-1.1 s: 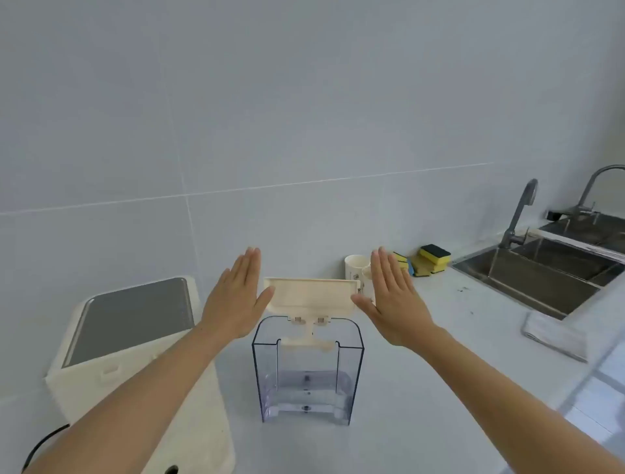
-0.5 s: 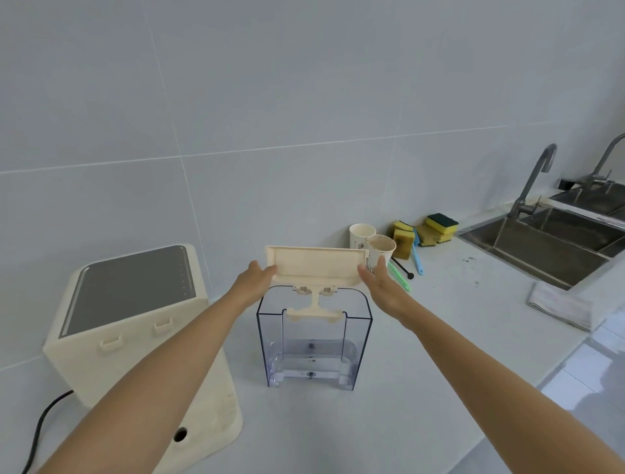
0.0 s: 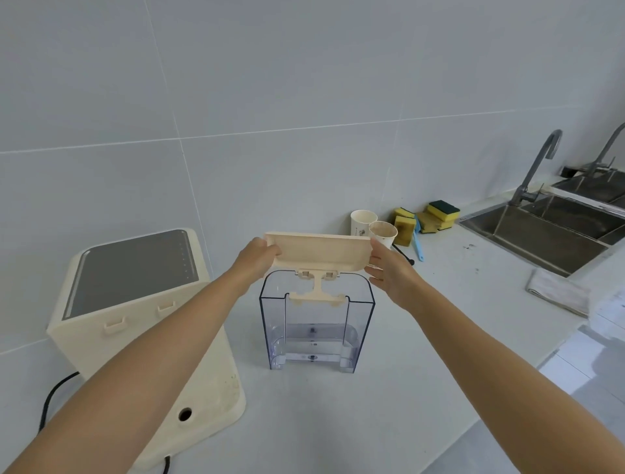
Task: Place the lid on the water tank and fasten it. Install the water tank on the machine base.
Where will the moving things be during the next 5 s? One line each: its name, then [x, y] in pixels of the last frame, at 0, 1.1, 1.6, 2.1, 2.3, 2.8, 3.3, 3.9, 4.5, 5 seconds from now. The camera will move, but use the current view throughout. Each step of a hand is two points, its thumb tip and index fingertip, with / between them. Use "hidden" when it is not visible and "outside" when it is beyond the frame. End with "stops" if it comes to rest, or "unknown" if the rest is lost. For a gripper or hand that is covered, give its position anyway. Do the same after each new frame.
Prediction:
clear plastic water tank: [315, 324] [315, 324] [315, 330] [316, 341] [321, 353] [323, 360] [324, 365] [315, 348] stops
cream water tank lid: [318, 252] [319, 284] [318, 284] [318, 293] [320, 301] [324, 302] [322, 299] [311, 299] [315, 295] [315, 294]
left hand: [278, 249]/[274, 250] [274, 336]/[254, 295] [309, 324]/[265, 299] [309, 278]/[267, 280] [309, 280]/[298, 274] [321, 279]/[309, 263] [349, 349]/[341, 341] [294, 318]/[284, 315] [280, 330]/[252, 276] [293, 358]/[266, 315]
right hand: [368, 239]/[369, 245] [373, 283]/[383, 277] [348, 284]/[350, 277] [341, 310]/[361, 304] [327, 322]/[347, 321] [347, 279]/[354, 299] [292, 275]/[292, 272] [323, 275]/[332, 269] [349, 286]/[363, 263] [345, 353]/[349, 316]

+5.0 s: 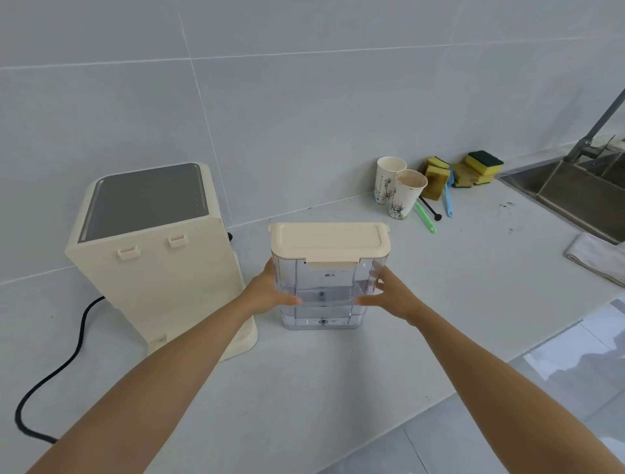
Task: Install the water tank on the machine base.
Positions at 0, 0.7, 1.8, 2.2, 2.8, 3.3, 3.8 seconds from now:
clear plastic water tank: [326, 288] [323, 286] [167, 292] [168, 299] [170, 317] [172, 316] [158, 324]
cream water tank lid: [330, 240] [328, 235] [158, 219] [164, 232] [166, 253] [165, 248] [151, 250]
left hand: [302, 300]/[279, 258] [299, 297]/[279, 254] [137, 325]/[133, 294] [139, 331]/[139, 300] [141, 349]/[145, 314] [144, 347]/[145, 316] [120, 294]/[81, 255]
right hand: [355, 301]/[363, 265] [350, 304]/[363, 264] [211, 303]/[219, 256] [212, 309]/[224, 264] [213, 321]/[222, 274] [215, 320]/[230, 275] [192, 310]/[226, 231]

